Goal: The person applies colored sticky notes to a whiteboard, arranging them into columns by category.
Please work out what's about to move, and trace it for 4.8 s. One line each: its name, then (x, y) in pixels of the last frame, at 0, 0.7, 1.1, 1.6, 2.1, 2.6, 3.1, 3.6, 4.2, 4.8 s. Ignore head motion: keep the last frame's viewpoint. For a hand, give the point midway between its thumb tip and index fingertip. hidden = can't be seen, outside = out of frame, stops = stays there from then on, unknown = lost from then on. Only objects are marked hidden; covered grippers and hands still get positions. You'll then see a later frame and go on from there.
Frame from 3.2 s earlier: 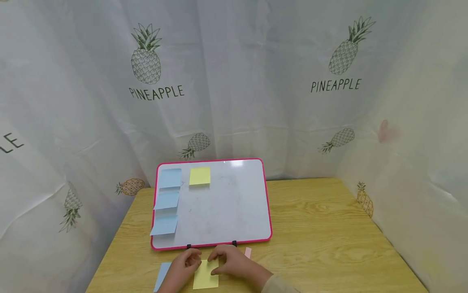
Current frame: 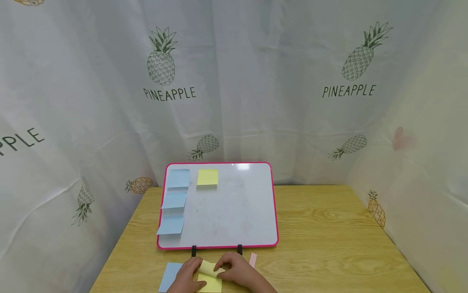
yellow sticky note: (210, 269) (211, 263) (211, 262) (209, 261) (210, 258) (210, 256) (211, 249) (214, 246) (215, 239) (212, 218)
left hand: (206, 280) (204, 277) (204, 277) (207, 281) (207, 281) (207, 280) (207, 279) (207, 279) (204, 276) (202, 241)
right hand: (215, 278) (215, 269) (216, 266) (214, 265) (216, 261) (217, 257) (219, 252) (221, 249) (223, 238) (219, 216)

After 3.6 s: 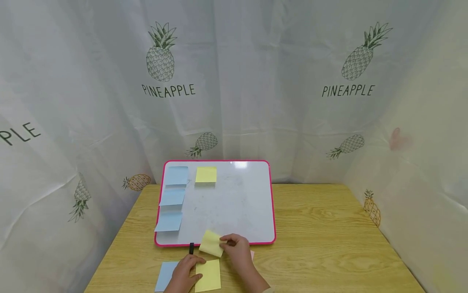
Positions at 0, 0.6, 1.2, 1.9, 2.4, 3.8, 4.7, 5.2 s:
yellow sticky note: (212, 243) (214, 237) (210, 215) (204, 194) stops
left hand: (205, 276) (202, 273) (200, 238) (197, 205) (200, 203) (202, 203) (199, 204) (198, 212)
right hand: (219, 246) (221, 236) (218, 214) (210, 203) (209, 205) (204, 203) (214, 203) (215, 210)

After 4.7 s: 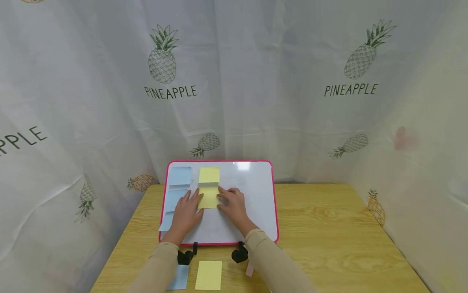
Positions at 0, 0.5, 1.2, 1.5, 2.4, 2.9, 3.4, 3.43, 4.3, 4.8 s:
yellow sticky note: (209, 275) (209, 275) (209, 275) (209, 275) (210, 276) (211, 275) (212, 274) (212, 274) (211, 267) (213, 263)
left hand: (202, 204) (201, 212) (204, 240) (205, 252) (212, 288) (211, 284) (212, 283) (212, 283) (208, 278) (205, 273)
right hand: (217, 203) (217, 210) (215, 238) (215, 253) (214, 282) (213, 285) (215, 281) (215, 280) (220, 271) (221, 268)

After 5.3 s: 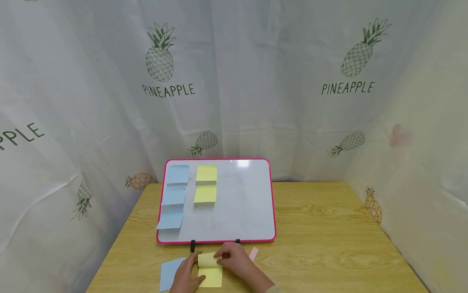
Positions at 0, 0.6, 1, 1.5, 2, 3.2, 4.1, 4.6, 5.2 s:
yellow sticky note: (209, 260) (210, 255) (210, 253) (211, 250) (212, 249) (215, 235) (206, 216) stops
left hand: (203, 270) (201, 267) (205, 276) (207, 277) (207, 276) (206, 274) (188, 222) (191, 222) (196, 224)
right hand: (215, 265) (215, 256) (215, 253) (217, 251) (218, 247) (222, 231) (211, 227) stops

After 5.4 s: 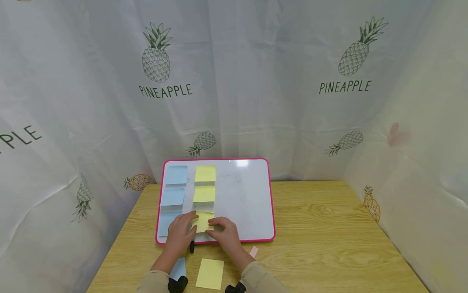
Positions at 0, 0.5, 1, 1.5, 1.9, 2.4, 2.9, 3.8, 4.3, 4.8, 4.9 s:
narrow pink sticky note pad: (253, 253) (253, 253) (253, 253) (253, 253) (253, 253) (253, 253) (253, 253) (245, 264) (238, 269) (230, 276) (231, 276)
narrow pink sticky note: hidden hidden hidden hidden hidden hidden hidden (249, 260) (243, 265) (234, 271) (234, 271)
left hand: (197, 225) (196, 227) (197, 227) (197, 230) (198, 230) (197, 234) (208, 238) (228, 269) (230, 274) (232, 277) (232, 278)
right hand: (206, 232) (203, 227) (202, 226) (208, 225) (213, 226) (220, 231) (235, 238) (251, 261) (243, 267) (234, 272) (234, 272)

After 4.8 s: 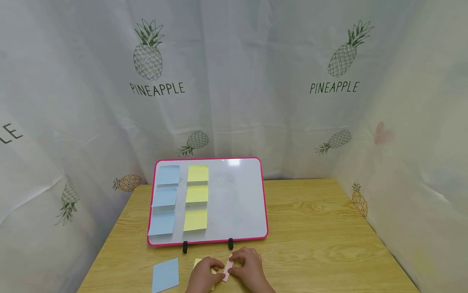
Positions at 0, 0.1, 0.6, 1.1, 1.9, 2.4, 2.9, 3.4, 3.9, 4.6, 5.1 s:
narrow pink sticky note pad: (228, 270) (228, 270) (227, 269) (225, 271) (225, 271) (225, 271) (225, 269) (225, 268) (226, 266) (227, 262) (226, 260)
narrow pink sticky note: (228, 269) (228, 269) (229, 267) (229, 264) (232, 255) (234, 256) (233, 255) (234, 250) (235, 247) (237, 240) (240, 216)
right hand: (228, 270) (228, 270) (229, 270) (230, 267) (231, 264) (234, 258) (234, 256) (235, 249) (236, 245) (238, 237) (241, 214)

